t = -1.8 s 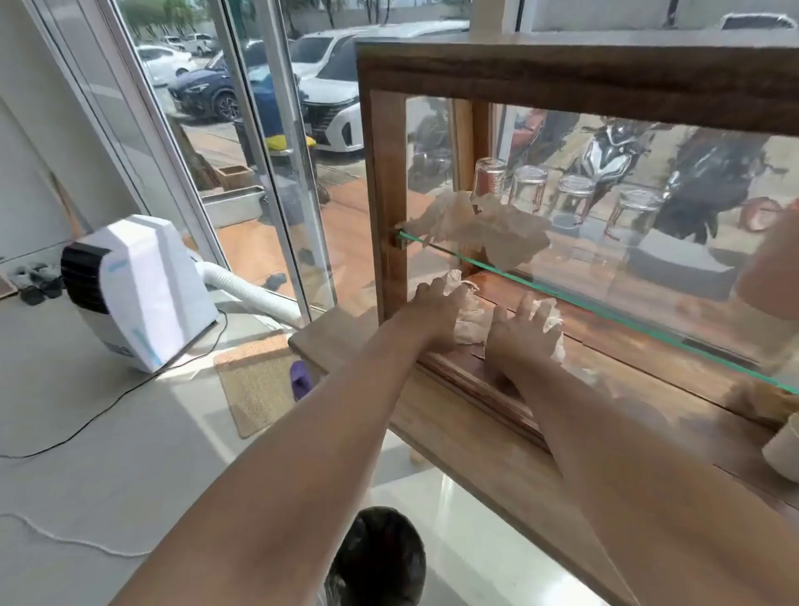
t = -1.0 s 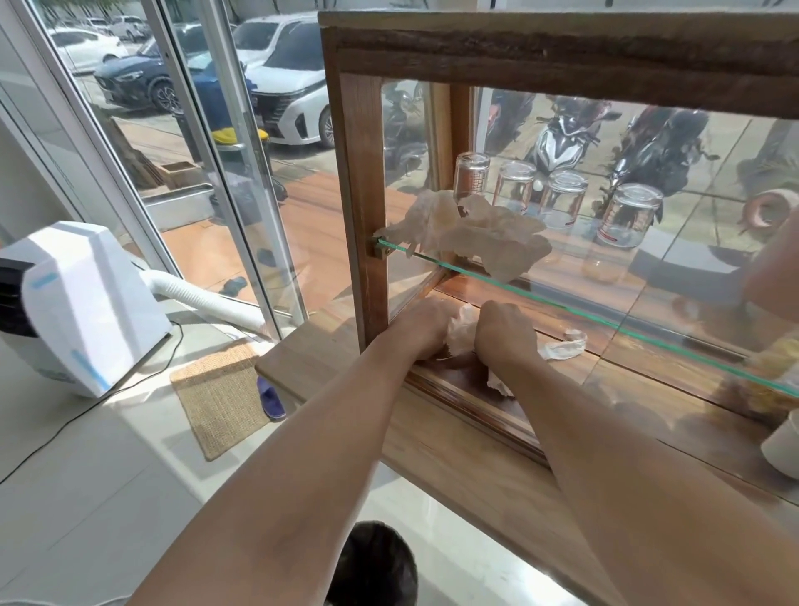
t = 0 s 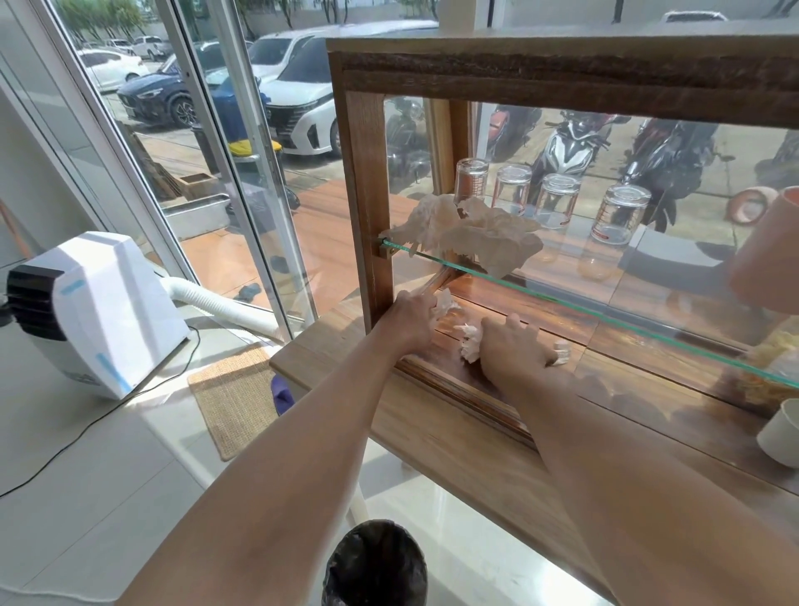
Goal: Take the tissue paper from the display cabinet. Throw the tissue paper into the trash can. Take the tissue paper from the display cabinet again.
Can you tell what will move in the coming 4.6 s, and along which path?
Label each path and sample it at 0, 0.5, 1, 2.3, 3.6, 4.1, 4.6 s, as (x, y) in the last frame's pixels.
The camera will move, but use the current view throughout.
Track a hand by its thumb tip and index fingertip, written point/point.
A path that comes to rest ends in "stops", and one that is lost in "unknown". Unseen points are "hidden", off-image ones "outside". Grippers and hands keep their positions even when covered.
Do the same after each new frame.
crumpled white tissue: (442, 306) (446, 308) (348, 369) (323, 561) (359, 602) stops
crumpled white tissue: (477, 341) (468, 319) (386, 355) (359, 548) (380, 588) stops
crumpled beige tissue: (497, 241) (497, 241) (497, 241) (497, 241) (497, 241) (497, 241) (469, 205)
left hand: (429, 321)/(432, 322) (428, 309)/(429, 317) (321, 376)/(340, 376) (315, 565)/(321, 567) (328, 545)/(329, 549) (319, 387)/(306, 402) (438, 246)/(432, 193)
right hand: (490, 339)/(485, 331) (481, 316)/(474, 316) (383, 364)/(384, 365) (348, 550)/(351, 551) (370, 555)/(369, 554) (378, 424)/(379, 425) (475, 235)/(470, 178)

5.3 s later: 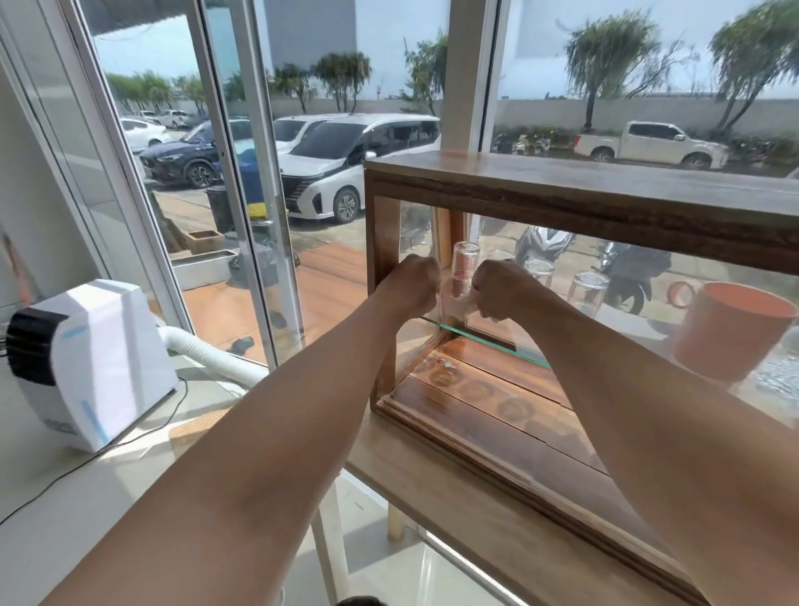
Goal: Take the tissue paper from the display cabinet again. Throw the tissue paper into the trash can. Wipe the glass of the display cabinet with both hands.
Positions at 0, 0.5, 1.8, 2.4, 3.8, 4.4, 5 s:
crumpled beige tissue: (442, 294) (372, 322) outside outside hidden hidden hidden
crumpled beige tissue: (467, 304) (388, 322) outside outside hidden hidden hidden
left hand: (426, 295)/(432, 294) (354, 316)/(370, 315) outside outside (588, 473)/(536, 406) (651, 453)/(553, 381) (599, 426)/(549, 353)
right hand: (481, 307)/(479, 294) (403, 330)/(399, 324) outside outside (666, 507)/(658, 445) (743, 536)/(755, 424) (642, 463)/(639, 377)

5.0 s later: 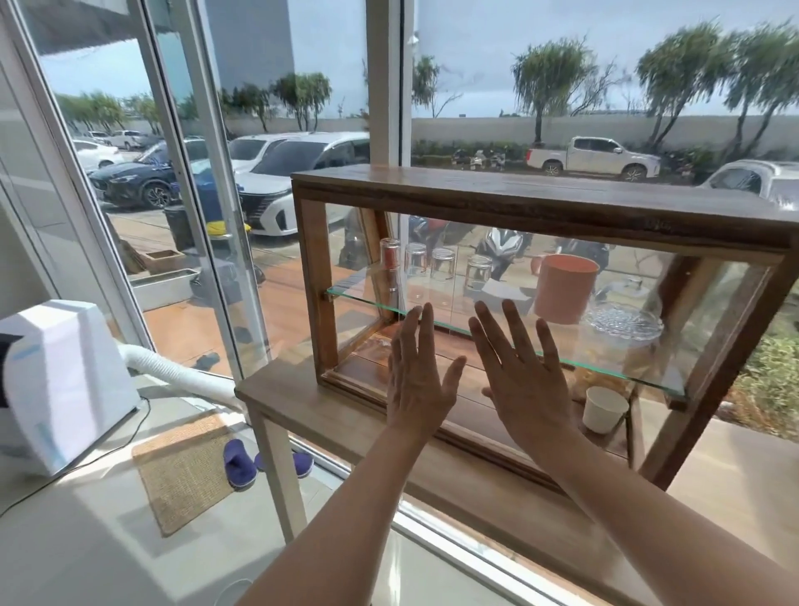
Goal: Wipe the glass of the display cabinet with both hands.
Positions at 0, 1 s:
left hand: (461, 353)/(425, 305) (400, 343)/(370, 295)
right hand: (497, 380)/(482, 316) (453, 354)/(433, 304)

